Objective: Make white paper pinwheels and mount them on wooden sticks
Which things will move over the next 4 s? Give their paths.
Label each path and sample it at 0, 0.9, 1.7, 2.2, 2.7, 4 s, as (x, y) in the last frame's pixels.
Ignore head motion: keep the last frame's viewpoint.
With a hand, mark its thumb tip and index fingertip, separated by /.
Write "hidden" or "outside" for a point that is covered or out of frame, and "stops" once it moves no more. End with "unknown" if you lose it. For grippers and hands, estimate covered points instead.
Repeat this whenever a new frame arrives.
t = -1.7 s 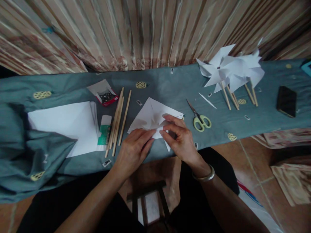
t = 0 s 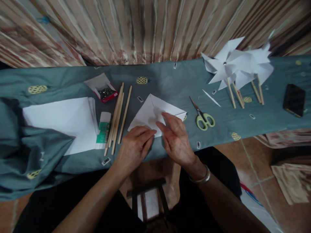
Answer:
white paper pinwheel: (155, 117) (159, 120) (162, 121) (168, 124) (167, 121) (164, 118)
left hand: (153, 137)/(157, 133) (155, 138)/(157, 134) (141, 129)/(152, 123) (166, 148)/(167, 141) (165, 145)/(166, 141) (164, 141)/(168, 137)
right hand: (164, 133)/(154, 124) (178, 120)/(172, 104) (181, 133)/(180, 124) (183, 136)/(183, 126) (181, 138)/(176, 132) (170, 129)/(168, 129)

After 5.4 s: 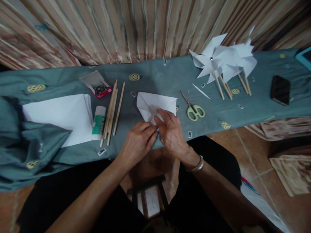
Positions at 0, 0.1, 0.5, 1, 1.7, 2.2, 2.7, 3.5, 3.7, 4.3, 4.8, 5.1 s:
white paper pinwheel: (155, 109) (154, 109) (154, 110) (157, 114) (159, 113) (160, 114) (156, 115) (153, 112) stops
left hand: (157, 133)/(159, 131) (157, 134)/(158, 131) (155, 133)/(158, 129) (145, 126)/(149, 123) (159, 135)/(158, 127) (155, 133)/(155, 134) (148, 135)/(149, 133) (152, 134)/(157, 129) (153, 134)/(157, 129) stops
right hand: (158, 126)/(151, 119) (157, 127)/(152, 118) (170, 115)/(161, 103) (176, 106)/(172, 100) (178, 118)/(178, 113) (185, 121)/(172, 116) (167, 131)/(163, 128) (159, 122)/(158, 116) (159, 122)/(156, 119) (158, 122)/(152, 121) (157, 122)/(153, 120) (159, 121)/(152, 118)

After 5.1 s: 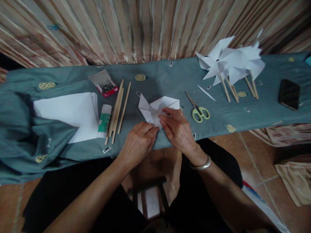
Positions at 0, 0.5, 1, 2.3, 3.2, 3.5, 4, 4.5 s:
white paper pinwheel: (156, 113) (156, 112) (156, 111) (160, 119) (157, 115) stops
left hand: (156, 133)/(159, 130) (155, 133)/(158, 129) (156, 133)/(158, 130) (149, 126)/(153, 118) (157, 134)/(158, 130) (157, 135)/(161, 127) (156, 133)/(158, 130) (155, 132)/(158, 129)
right hand: (163, 121)/(157, 118) (164, 124)/(154, 118) (164, 124)/(154, 117) (176, 128)/(175, 119) (165, 125)/(164, 124) (163, 122)/(162, 123) (164, 123)/(162, 121) (166, 124)/(156, 120)

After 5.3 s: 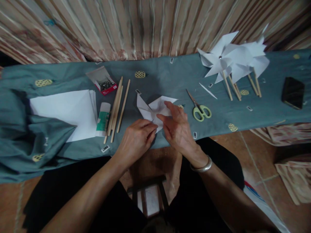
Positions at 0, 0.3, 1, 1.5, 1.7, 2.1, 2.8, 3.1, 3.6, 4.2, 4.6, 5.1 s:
left hand: (155, 130)/(158, 129) (155, 130)/(158, 129) (139, 119)/(142, 116) (134, 127)/(139, 122) (136, 132)/(143, 126) (149, 123)/(158, 120) (152, 122)/(158, 121) (154, 122)/(158, 121) (153, 122)/(159, 122) (153, 122)/(159, 121) (152, 121)/(159, 122) (147, 118)/(155, 114)

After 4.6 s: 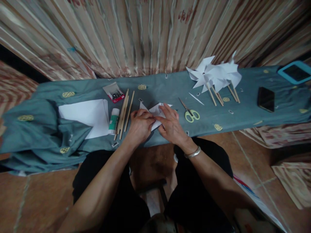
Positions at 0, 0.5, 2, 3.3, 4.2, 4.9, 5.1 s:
white paper pinwheel: (155, 115) (154, 115) (151, 112) (149, 107) (149, 109) (157, 120) (158, 121)
left hand: (153, 122)/(158, 123) (148, 119)/(155, 116) (147, 114)/(150, 115) (149, 112)/(143, 105) (147, 113)/(138, 106) (156, 125)/(151, 109) (158, 125)/(152, 109)
right hand: (161, 125)/(154, 118) (160, 124)/(153, 120) (159, 123)/(152, 113) (152, 126)/(148, 110) (168, 106)/(173, 96) (158, 125)/(161, 100) (159, 125)/(161, 101)

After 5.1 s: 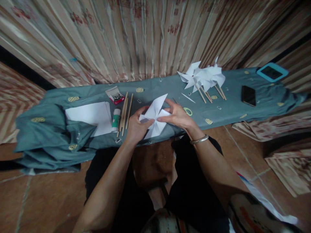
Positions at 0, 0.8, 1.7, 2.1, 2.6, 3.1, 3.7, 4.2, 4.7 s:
white paper pinwheel: (155, 117) (155, 114) (149, 113) (113, 104) (74, 91) (75, 90) (78, 90) (122, 95) (135, 99)
small metal thumbtack: hidden hidden hidden hidden hidden hidden hidden (149, 103) (160, 103)
left hand: (155, 120)/(149, 107) (153, 115)/(148, 107) (153, 116)/(145, 109) (116, 103)/(110, 101) (75, 95)/(67, 92) (77, 93)/(71, 94) (82, 91)/(74, 91) (124, 95)/(118, 93) (139, 101)/(134, 100)
right hand: (156, 120)/(157, 101) (159, 115)/(160, 103) (152, 117)/(154, 104) (158, 106)/(159, 103) (118, 96)/(117, 99) (115, 98)/(112, 97) (119, 92)/(119, 95) (147, 103)/(149, 103) (161, 102)/(161, 104)

